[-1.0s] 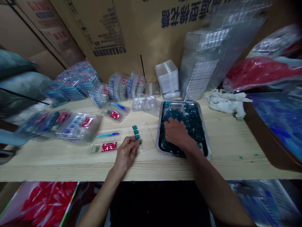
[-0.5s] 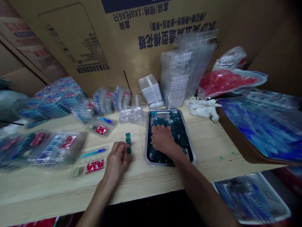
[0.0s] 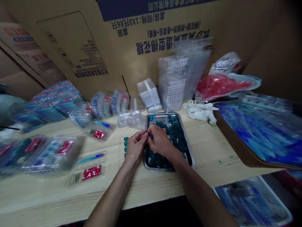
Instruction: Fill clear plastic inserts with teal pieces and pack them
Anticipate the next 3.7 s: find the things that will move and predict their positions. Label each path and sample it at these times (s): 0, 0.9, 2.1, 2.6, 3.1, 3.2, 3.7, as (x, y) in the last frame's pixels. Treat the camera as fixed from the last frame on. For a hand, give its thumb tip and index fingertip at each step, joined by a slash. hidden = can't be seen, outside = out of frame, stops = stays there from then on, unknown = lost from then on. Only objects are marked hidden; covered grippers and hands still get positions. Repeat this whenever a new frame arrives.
small teal piece: (148, 133) (141, 136) (139, 138) (120, 153) (129, 163) (129, 162) (118, 179)
left hand: (148, 134)/(147, 132) (143, 137)/(138, 132) (134, 140)/(134, 138) (120, 153)/(120, 149) (127, 165)/(131, 163) (127, 166)/(132, 163) (130, 198)/(124, 179)
right hand: (150, 137)/(148, 134) (145, 139)/(144, 141) (144, 137)/(142, 139) (142, 142)/(138, 140) (140, 149)/(136, 151) (140, 151)/(136, 153) (138, 151)/(135, 153)

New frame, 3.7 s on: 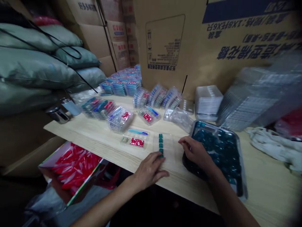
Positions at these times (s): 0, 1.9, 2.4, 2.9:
clear plastic insert: (165, 146) (128, 113) (145, 110) (160, 139)
blister pack with blue pen and red beads: (120, 117) (121, 119) (111, 117) (113, 119)
small teal piece: (161, 151) hidden hidden (163, 144)
small teal piece: (161, 156) hidden hidden (160, 149)
left hand: (168, 176)/(167, 159) (113, 114)/(115, 113) (90, 117)/(91, 111) (88, 130)/(88, 122)
right hand: (183, 144)/(179, 144) (131, 116)/(134, 113) (148, 115)/(148, 110) (167, 138)/(167, 132)

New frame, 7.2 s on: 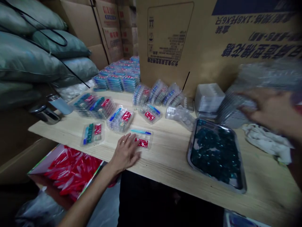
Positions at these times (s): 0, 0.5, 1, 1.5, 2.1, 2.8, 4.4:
blister pack with blue pen and red beads: (140, 139) (162, 142) (160, 142) (159, 141) (142, 132) stops
clear plastic insert: hidden hidden hidden hidden (192, 105) (177, 138) (170, 136)
clear plastic insert: hidden hidden hidden hidden hidden (181, 137) (263, 151)
left hand: (134, 153)/(137, 143) (164, 150)/(163, 140) (151, 123)/(147, 119) (166, 156)/(165, 141) (161, 135)/(161, 130) (179, 136)/(175, 135) (165, 126)/(168, 127)
right hand: (230, 110)/(226, 102) (205, 145)/(200, 138) (176, 135)/(171, 129) (198, 141)/(199, 134) (187, 118)/(185, 109) (177, 135)/(175, 121) (248, 149)/(257, 142)

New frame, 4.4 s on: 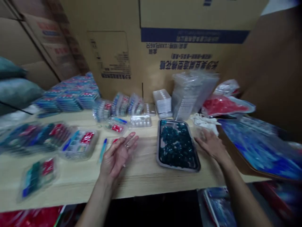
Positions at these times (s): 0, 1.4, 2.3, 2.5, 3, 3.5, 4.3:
clear plastic insert: (125, 150) (137, 148) (137, 148) (137, 148) (137, 148) (138, 147) (136, 148)
clear plastic insert: (200, 135) (208, 143) stops
small teal piece: hidden (164, 145) (137, 135) (141, 138) (141, 135) (142, 136) (143, 137)
left hand: (122, 141)/(126, 140) (164, 148)/(163, 145) (136, 135)/(139, 134) (139, 137)/(142, 138) (139, 136)/(143, 136) (141, 137)/(144, 136) (160, 136)/(162, 137)
right hand: (193, 136)/(198, 128) (166, 146)/(164, 141) (168, 143)/(164, 134) (167, 142)/(163, 135) (164, 142)/(161, 137) (149, 157)/(145, 154) (173, 140)/(170, 135)

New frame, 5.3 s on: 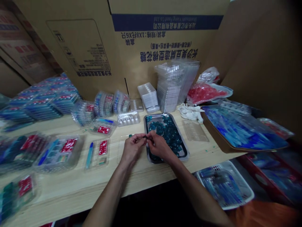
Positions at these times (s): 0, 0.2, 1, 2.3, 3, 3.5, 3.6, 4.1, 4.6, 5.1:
clear plastic insert: (123, 147) (123, 147) (123, 147) (123, 147) (132, 150) hidden hidden hidden hidden (130, 147)
small teal piece: (146, 137) (145, 140) (140, 144) (128, 141) (131, 142) hidden hidden hidden hidden (129, 140)
left hand: (147, 139)/(145, 135) (145, 140)/(146, 137) (139, 144)/(145, 142) (128, 140)/(132, 140) (131, 143)/(133, 142) (133, 134)/(135, 133) (140, 129)/(140, 130) (144, 131)/(143, 130) (145, 134)/(143, 131) (145, 136)/(146, 131)
right hand: (149, 141)/(146, 139) (147, 142)/(145, 142) (143, 143)/(142, 145) (160, 142)/(156, 140) (155, 139)/(151, 136) (148, 133)/(143, 130) (147, 134)/(141, 132) (145, 132)/(143, 130) (146, 133)/(145, 134) (149, 132)/(146, 132)

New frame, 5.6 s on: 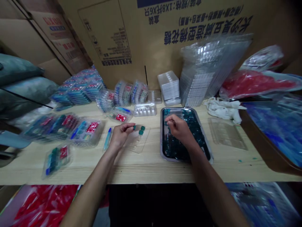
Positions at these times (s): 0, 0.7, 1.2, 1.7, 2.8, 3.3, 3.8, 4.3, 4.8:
small teal piece: (134, 127) (144, 133) stops
small teal piece: hidden hidden hidden (175, 125) (153, 127) (157, 130) (142, 136) hidden hidden
left hand: (137, 127)/(137, 125) (142, 135)/(144, 134) (168, 140)/(169, 140) (174, 125)/(174, 122) (153, 128)/(152, 124) (159, 132)/(157, 128) (139, 136)/(143, 135) (154, 135)/(156, 132) (166, 138)/(163, 130)
right hand: (169, 122)/(165, 122) (180, 148)/(178, 143) (183, 147)/(177, 139) (181, 131)/(175, 126) (187, 132)/(182, 123) (164, 141)/(156, 133) (174, 149)/(169, 146) (170, 140)/(169, 137) (166, 139)/(166, 138)

